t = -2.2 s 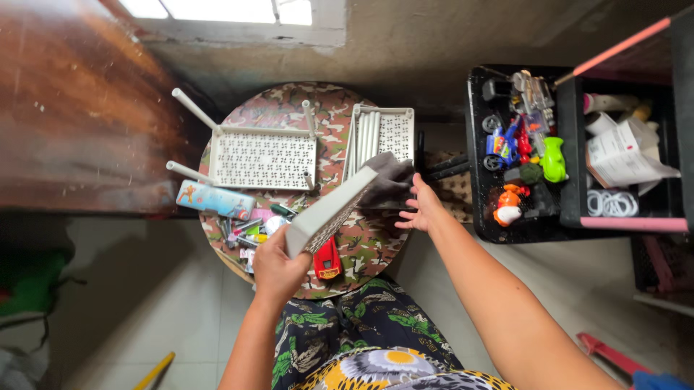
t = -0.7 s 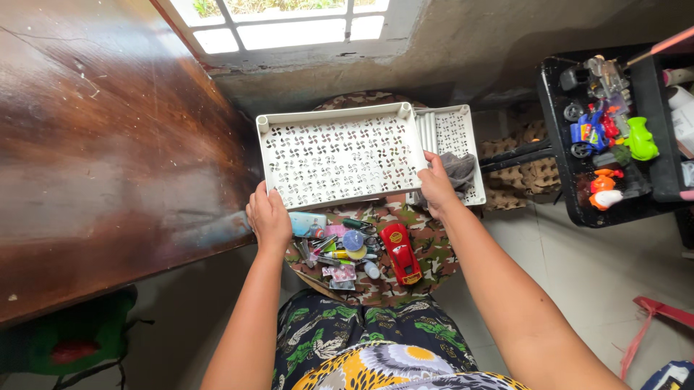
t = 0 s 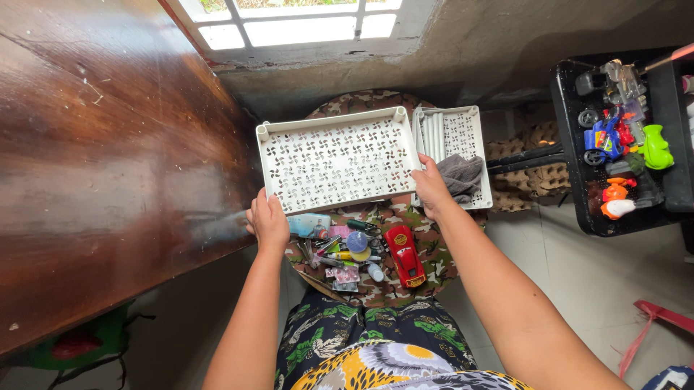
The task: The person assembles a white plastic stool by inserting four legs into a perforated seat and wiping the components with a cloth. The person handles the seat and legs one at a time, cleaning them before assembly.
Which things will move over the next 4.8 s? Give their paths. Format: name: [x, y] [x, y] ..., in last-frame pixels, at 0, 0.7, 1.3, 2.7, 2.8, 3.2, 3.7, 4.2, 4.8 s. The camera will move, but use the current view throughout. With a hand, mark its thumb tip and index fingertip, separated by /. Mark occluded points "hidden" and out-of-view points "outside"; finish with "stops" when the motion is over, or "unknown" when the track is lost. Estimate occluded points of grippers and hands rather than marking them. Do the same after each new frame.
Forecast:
white perforated plastic tray: [339, 160] [336, 163] [338, 161] [336, 155] [334, 156] [337, 155] [338, 156] [352, 139] [354, 136]
left hand: [274, 199]/[268, 188] [268, 195]/[266, 183] [275, 193]/[273, 187] [388, 225]/[393, 187] [388, 226]/[391, 187] [396, 228]/[396, 180] [367, 192]/[337, 197] [363, 186]/[328, 169] [396, 211]/[397, 185]
right hand: [412, 173]/[413, 156] [411, 176]/[411, 176] [415, 172]/[410, 177] [411, 181]/[409, 183] [410, 180]/[408, 181] [401, 181]/[409, 154] [405, 157]/[414, 146] [406, 188]/[412, 180] [420, 166]/[419, 165]

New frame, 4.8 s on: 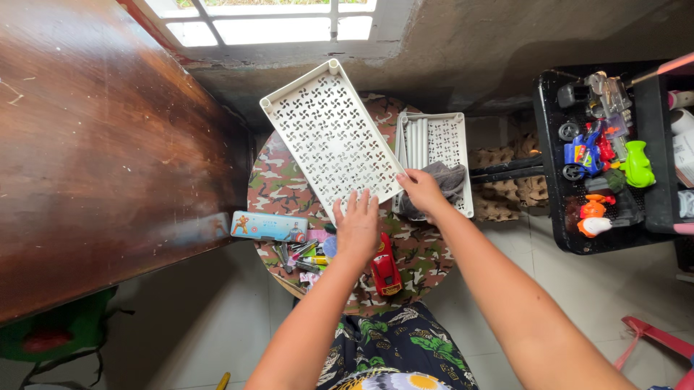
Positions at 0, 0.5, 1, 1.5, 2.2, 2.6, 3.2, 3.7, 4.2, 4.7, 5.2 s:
white perforated plastic tray: [333, 143] [336, 147] [334, 141] [333, 145] [334, 148] [335, 149] [325, 158] [325, 158] [330, 165] [325, 163] [323, 161]
white perforated tray with four legs: hidden hidden hidden hidden hidden hidden [353, 199] [346, 203] [312, 210] hidden hidden
left hand: [371, 222]/[373, 196] [370, 217]/[376, 206] [360, 216]/[364, 208] [313, 219]/[315, 216] [344, 218]/[326, 215] [300, 212]/[289, 199] [329, 215]/[310, 185] [364, 230]/[362, 190] [355, 234]/[357, 202] [386, 202]/[371, 175] [389, 200]/[370, 176]
right hand: [400, 176]/[399, 175] [400, 182]/[407, 163] [389, 179]/[391, 179] [354, 210]/[358, 207] [372, 163]/[369, 163] [357, 185]/[356, 180] [411, 177]/[416, 180] [399, 175]/[399, 179] [397, 195]/[394, 201] [406, 136]/[399, 141] [395, 138]/[394, 137]

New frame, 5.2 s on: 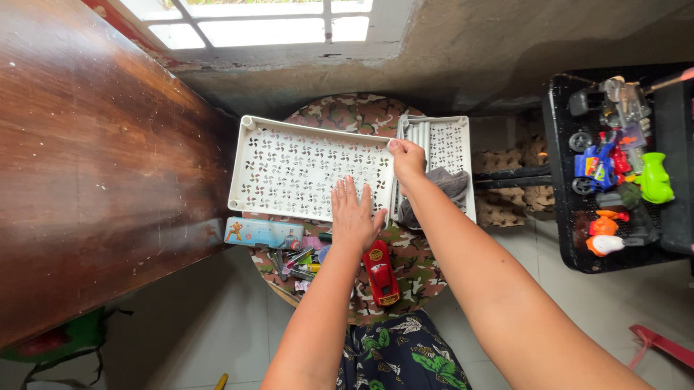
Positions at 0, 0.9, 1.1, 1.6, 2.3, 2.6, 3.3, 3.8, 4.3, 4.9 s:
gray cloth: [447, 190] [447, 190] [447, 190] [447, 190] [440, 198] [438, 188] [467, 194] [477, 212] [438, 208] [398, 204]
white plastic leg tube: hidden hidden hidden hidden hidden hidden [416, 166] [463, 158] [438, 224] [403, 162]
left hand: [383, 211]/[364, 184] [264, 206]/[224, 194] [278, 218]/[241, 206] [384, 264]/[376, 242] [420, 216]/[408, 204] [407, 204]/[401, 199] [428, 202]/[419, 206] [463, 251]/[453, 236] [447, 289]/[442, 300] [395, 250]/[384, 249]
right hand: [392, 144]/[391, 143] [387, 209]/[398, 192] [395, 195]/[399, 177] [449, 209]/[448, 206] [439, 226]/[438, 195] [442, 195]/[449, 186] [473, 189]/[496, 180] [464, 216]/[461, 206] [458, 164]/[443, 171] [405, 178]/[396, 176]

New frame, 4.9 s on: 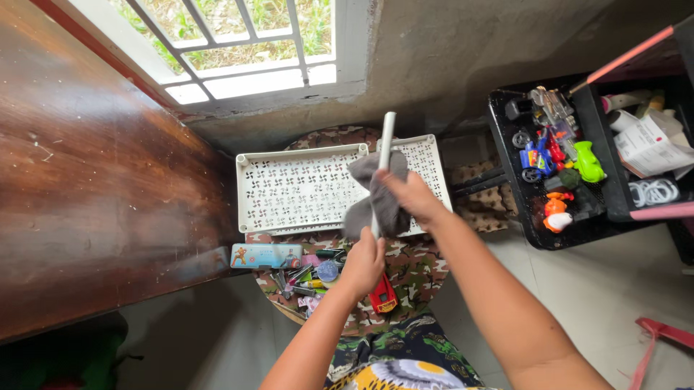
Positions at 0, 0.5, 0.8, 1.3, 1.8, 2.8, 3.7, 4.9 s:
gray cloth: [377, 195] [382, 195] [394, 241] [408, 214] [409, 220] [405, 214] [469, 212] [454, 202]
white plastic leg tube: [383, 168] [354, 167] [328, 191] [323, 200] [333, 206] [391, 200] [388, 210] [388, 210]
left hand: [382, 241]/[373, 242] [366, 166]/[361, 182] [304, 170]/[308, 181] [298, 186]/[299, 190] [312, 195]/[310, 197] [396, 204]/[387, 189] [424, 236]/[419, 242] [425, 224]/[421, 229]
right hand: [380, 173]/[374, 176] [371, 213]/[389, 210] [378, 229]/[383, 217] [403, 216]/[412, 203] [401, 223]/[410, 209] [392, 221]/[402, 204] [456, 210]/[456, 205] [448, 199]/[443, 200]

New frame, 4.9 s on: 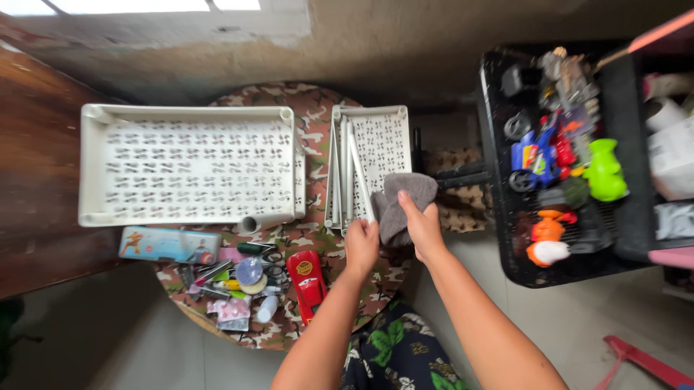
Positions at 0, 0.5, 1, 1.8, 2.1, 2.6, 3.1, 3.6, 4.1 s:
white perforated plastic tray: [190, 166] [190, 166] [190, 166] [190, 166] [190, 166] [190, 166] [190, 166] [198, 166] [218, 158]
white perforated tray with four legs: [299, 182] [299, 182] [299, 182] [299, 182] [299, 182] [299, 182] [299, 182] [195, 223] [210, 220]
gray cloth: [402, 203] [386, 213] [375, 185] [385, 177] [361, 198] [353, 235] [304, 249] [237, 249] [267, 208]
white plastic leg tube: [268, 221] [268, 221] [268, 221] [268, 221] [268, 221] [268, 221] [268, 221] [292, 204] [328, 161]
white plastic leg tube: [361, 177] [427, 161] [399, 188] [363, 168] [367, 158] [293, 194] [35, 260] outside outside
left hand: [374, 221]/[369, 227] [384, 256]/[379, 248] [385, 259]/[378, 276] [347, 250]/[335, 254] [355, 243]/[336, 235] [310, 206]/[308, 219] [14, 250]/[41, 249] outside/[6, 264] outside
right hand: [403, 194]/[398, 193] [377, 221]/[378, 211] [387, 161]/[384, 168] [386, 152]/[369, 165] [344, 209]/[351, 191] [333, 246]/[344, 231] [311, 268]/[313, 244] [260, 261]/[247, 232] [271, 228]/[278, 198]

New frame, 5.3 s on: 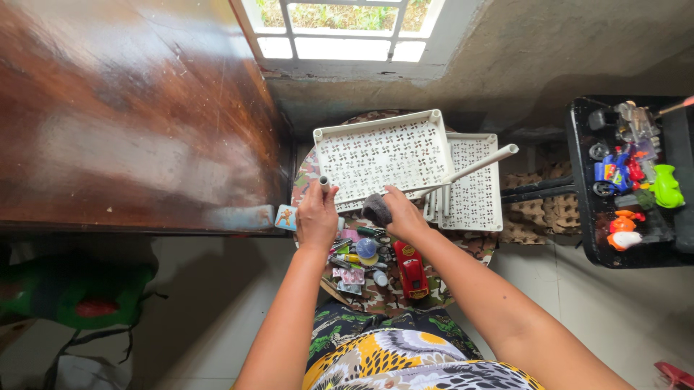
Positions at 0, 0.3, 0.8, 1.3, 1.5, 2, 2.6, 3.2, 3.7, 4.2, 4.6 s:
white perforated plastic tray: [383, 158] [383, 159] [380, 157] [386, 162] [381, 164] [387, 148] [386, 142] [384, 141] [379, 139] [381, 139] [385, 148]
white perforated tray with four legs: [351, 205] [370, 204] [385, 201] [394, 203] [378, 204] [363, 174] hidden hidden hidden hidden hidden
gray cloth: [376, 209] [404, 214] [477, 193] [480, 192] [463, 202] [438, 218] [470, 178] [447, 197] [430, 211] [423, 188] [391, 211]
white plastic leg tube: [481, 164] [480, 165] [466, 167] [468, 179] [473, 182] [440, 202] [429, 204] [384, 213] [338, 197] [325, 190] [308, 147]
white plastic leg tube: [324, 186] [325, 192] [319, 189] [320, 188] [308, 192] [309, 118] [312, 104] [324, 66] [343, 43] [359, 37] [423, 41]
left hand: [334, 186]/[325, 188] [348, 211]/[332, 219] [462, 190]/[449, 166] [466, 189]/[449, 173] [398, 198]/[395, 204] [382, 203]/[374, 180] [448, 197]/[396, 183] [390, 203]/[368, 183] [355, 201]/[329, 202] [376, 202]/[363, 195] [345, 196]/[332, 188]
right hand: [392, 224]/[386, 202] [408, 219]/[417, 203] [469, 195]/[491, 161] [463, 189]/[466, 182] [463, 186]/[469, 183] [433, 209]/[440, 199] [461, 155]/[472, 156] [439, 177]/[446, 173] [417, 167]/[431, 174] [414, 167]/[420, 171] [395, 187]/[402, 191]

